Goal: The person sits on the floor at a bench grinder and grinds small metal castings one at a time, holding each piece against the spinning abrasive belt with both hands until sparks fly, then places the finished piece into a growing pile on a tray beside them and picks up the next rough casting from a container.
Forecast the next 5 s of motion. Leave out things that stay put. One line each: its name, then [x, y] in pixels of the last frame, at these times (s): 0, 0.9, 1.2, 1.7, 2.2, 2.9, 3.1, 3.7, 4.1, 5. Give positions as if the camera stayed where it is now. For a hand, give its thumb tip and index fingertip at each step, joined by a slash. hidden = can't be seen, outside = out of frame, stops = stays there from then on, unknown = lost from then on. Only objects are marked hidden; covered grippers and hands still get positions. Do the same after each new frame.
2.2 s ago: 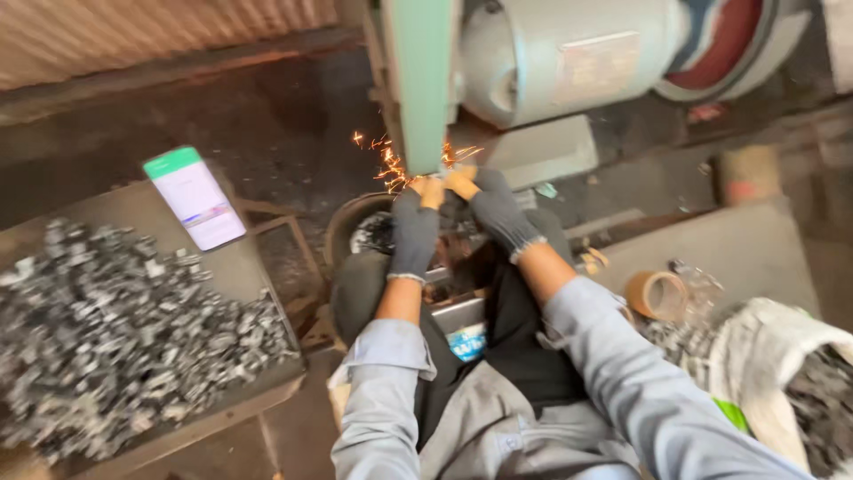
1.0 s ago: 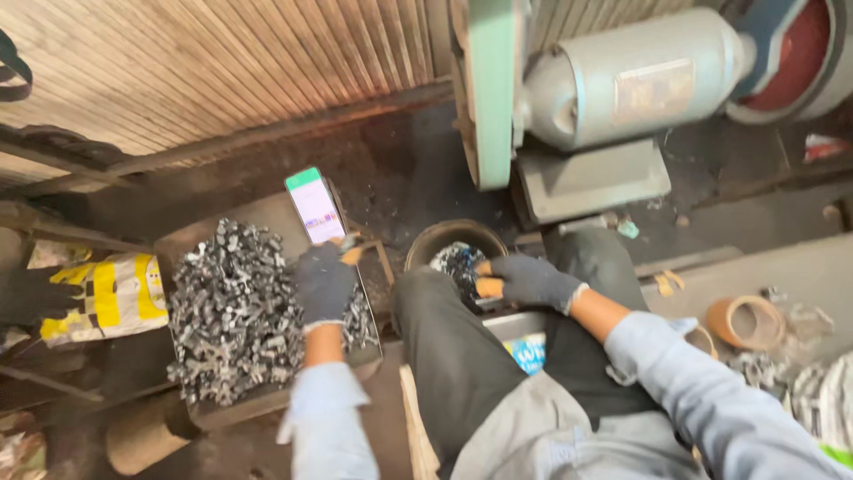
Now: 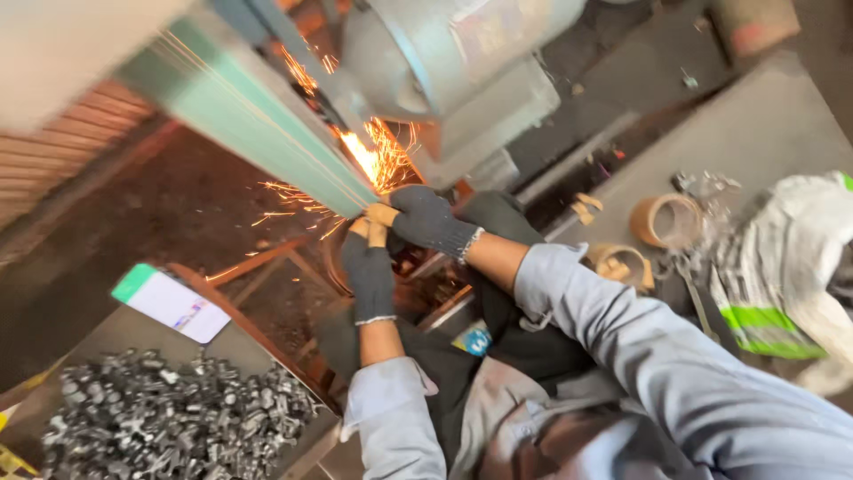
small metal casting: [369, 213] [385, 189] [390, 228] [377, 197] [404, 226] [379, 201] [386, 183] hidden hidden hidden
small metal casting: hidden hidden hidden hidden hidden hidden hidden hidden [389, 264] [368, 216]
left hand: [376, 220]/[380, 210] [386, 202]/[385, 193] [398, 234]/[377, 220] [369, 207]/[377, 198] [409, 238]/[383, 214] [380, 215]/[386, 212] [390, 193]/[399, 190] [208, 361]/[201, 362] [396, 281]/[380, 270] [378, 228]/[380, 217]
right hand: [371, 212]/[374, 206] [389, 193]/[388, 185] [403, 231]/[388, 206] [386, 197]/[386, 194] [421, 223]/[413, 216] [396, 201]/[393, 202] [396, 187]/[396, 199] [393, 311]/[384, 287] [406, 270]/[396, 256] [378, 224]/[373, 217]

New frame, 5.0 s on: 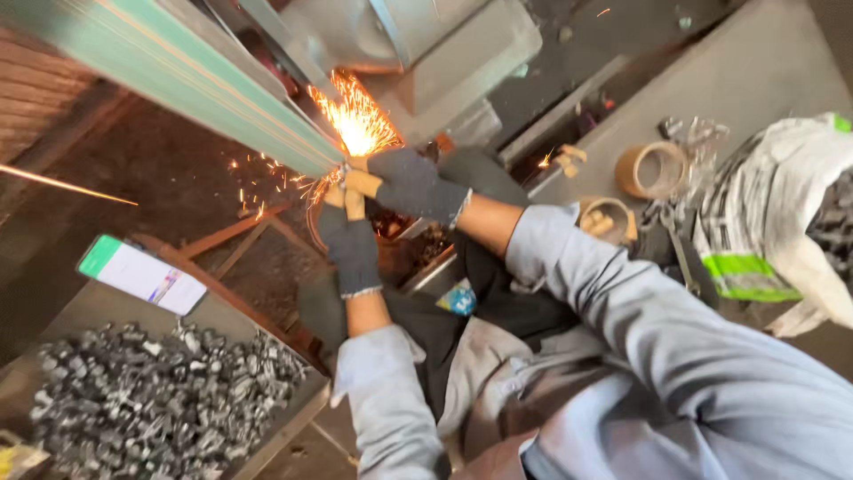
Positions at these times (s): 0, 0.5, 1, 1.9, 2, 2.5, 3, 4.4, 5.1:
small metal casting: [341, 173] [342, 168] [358, 164] [371, 137] [381, 133] [360, 169] [363, 134] hidden hidden
small metal casting: hidden hidden hidden hidden hidden hidden hidden [365, 225] [340, 168]
left hand: [353, 186]/[355, 175] [346, 178]/[342, 160] [360, 187]/[349, 173] [371, 148]/[382, 142] [384, 162]/[389, 155] [363, 186]/[363, 171] [366, 150]/[375, 149] [373, 228]/[348, 216] [344, 172]/[347, 170]
right hand: [350, 181]/[346, 174] [349, 177]/[342, 162] [372, 167]/[362, 144] [390, 142]/[389, 145] [402, 123]/[394, 127] [366, 169]/[372, 181] [374, 136]/[374, 141] [386, 250]/[375, 216] [346, 173]/[347, 168]

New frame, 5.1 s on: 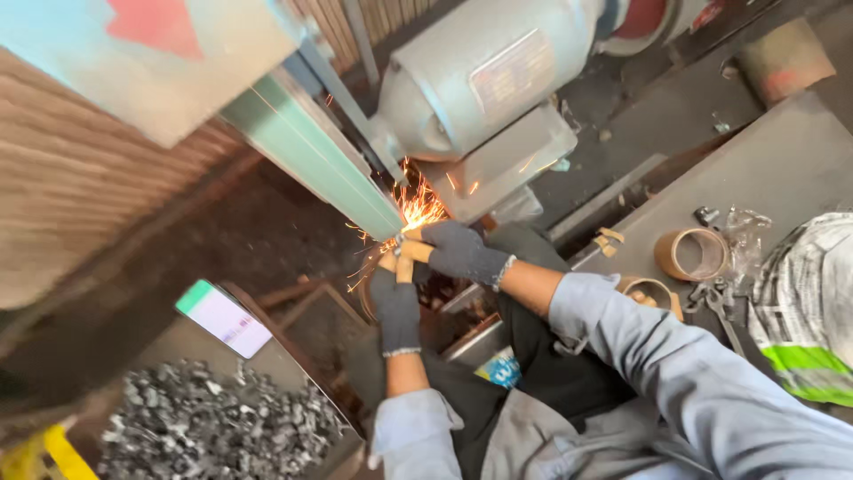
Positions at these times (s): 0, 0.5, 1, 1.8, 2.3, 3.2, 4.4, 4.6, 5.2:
small metal casting: [399, 243] [397, 247] [406, 227] [412, 223] [426, 218] [403, 236] hidden hidden hidden
left hand: [402, 246]/[404, 245] [401, 259]/[394, 245] [407, 247]/[409, 242] [407, 237]/[416, 229] [426, 225]/[430, 218] [400, 249]/[407, 246] [248, 362]/[239, 361] [279, 352]/[249, 352] [430, 278]/[423, 269]
right hand: [404, 246]/[404, 243] [416, 257]/[407, 246] [411, 236]/[417, 236] [421, 230]/[417, 226] [437, 219]/[432, 222] [411, 238]/[415, 240] [430, 337]/[423, 317] [419, 344]/[421, 337] [433, 272]/[431, 273]

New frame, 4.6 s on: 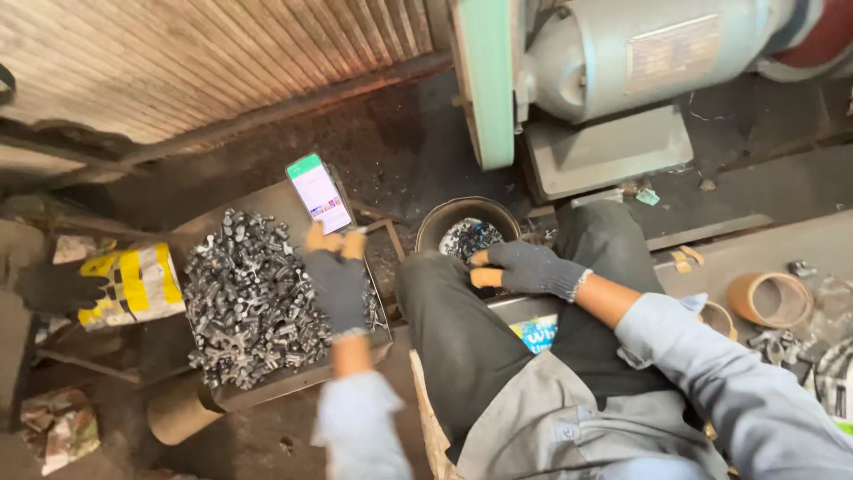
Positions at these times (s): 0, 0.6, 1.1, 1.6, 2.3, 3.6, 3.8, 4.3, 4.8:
small metal casting: hidden [508, 202] [489, 196] [492, 189] [630, 278] hidden hidden hidden hidden
small metal casting: hidden hidden hidden hidden hidden hidden hidden [478, 274] [525, 253]
left hand: [358, 239]/[334, 230] [508, 229]/[503, 221] [488, 211]/[493, 206] [492, 199]/[488, 190] [547, 301]/[539, 284] [279, 217]/[269, 215] [292, 222]/[288, 219] [480, 284]/[470, 255] [524, 266]/[510, 243]
right hand: [477, 281]/[478, 279] [518, 220]/[513, 223] [492, 200]/[496, 205] [501, 191]/[499, 189] [651, 290]/[643, 273] [507, 323]/[506, 298] [515, 331]/[514, 307] [494, 290]/[479, 288] [533, 260]/[522, 258]

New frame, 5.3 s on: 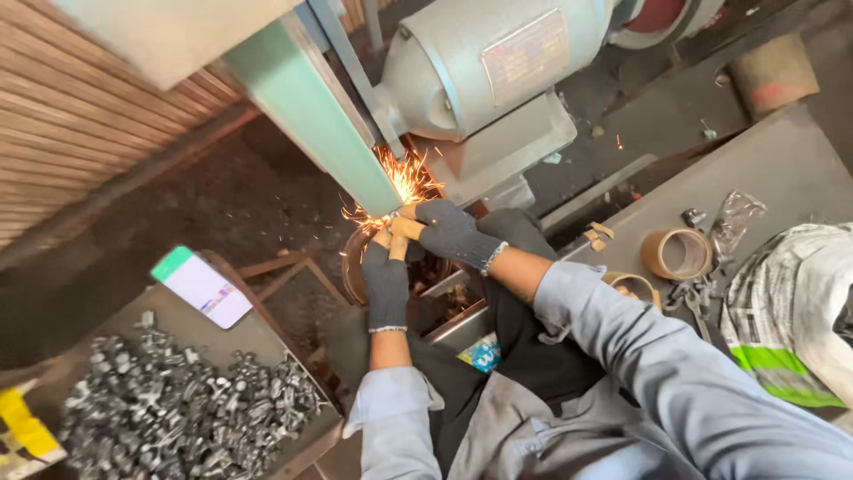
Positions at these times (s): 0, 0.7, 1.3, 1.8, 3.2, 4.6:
small metal casting: [393, 217] [393, 221] [418, 205] [406, 200] [402, 216] hidden
left hand: [397, 228]/[394, 213] [398, 236]/[397, 220] [419, 223]/[411, 211] [406, 222]/[415, 216] [401, 229]/[405, 226] [238, 325]/[240, 324]
right hand: [396, 229]/[397, 226] [403, 231]/[396, 226] [420, 211]/[411, 205] [415, 212]/[415, 215] [414, 216]/[412, 214] [443, 335]/[434, 311]

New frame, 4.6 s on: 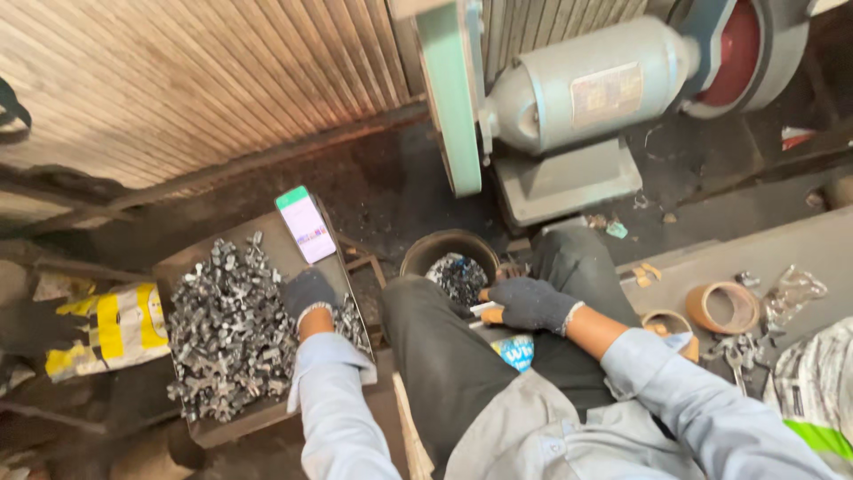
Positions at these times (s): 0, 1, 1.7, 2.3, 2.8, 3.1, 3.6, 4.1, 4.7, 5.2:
small metal casting: hidden [484, 269] [489, 262] [470, 222] [470, 216] [472, 222] [481, 230] [484, 213] [487, 240] [483, 230]
left hand: [316, 273]/[316, 275] [500, 287]/[493, 274] [496, 281]/[494, 271] [464, 235]/[468, 232] [466, 235]/[465, 224] [472, 232]/[472, 225] [481, 238]/[477, 227] [478, 223]/[486, 223] [472, 245]/[475, 243] [477, 243]/[476, 231]
right hand: [484, 318]/[480, 300] [496, 271]/[489, 268] [495, 268]/[494, 258] [464, 221]/[475, 227] [478, 221]/[473, 212] [476, 228]/[486, 234] [492, 231]/[495, 211] [488, 216]/[487, 220] [495, 247]/[486, 239] [494, 230]/[490, 235]

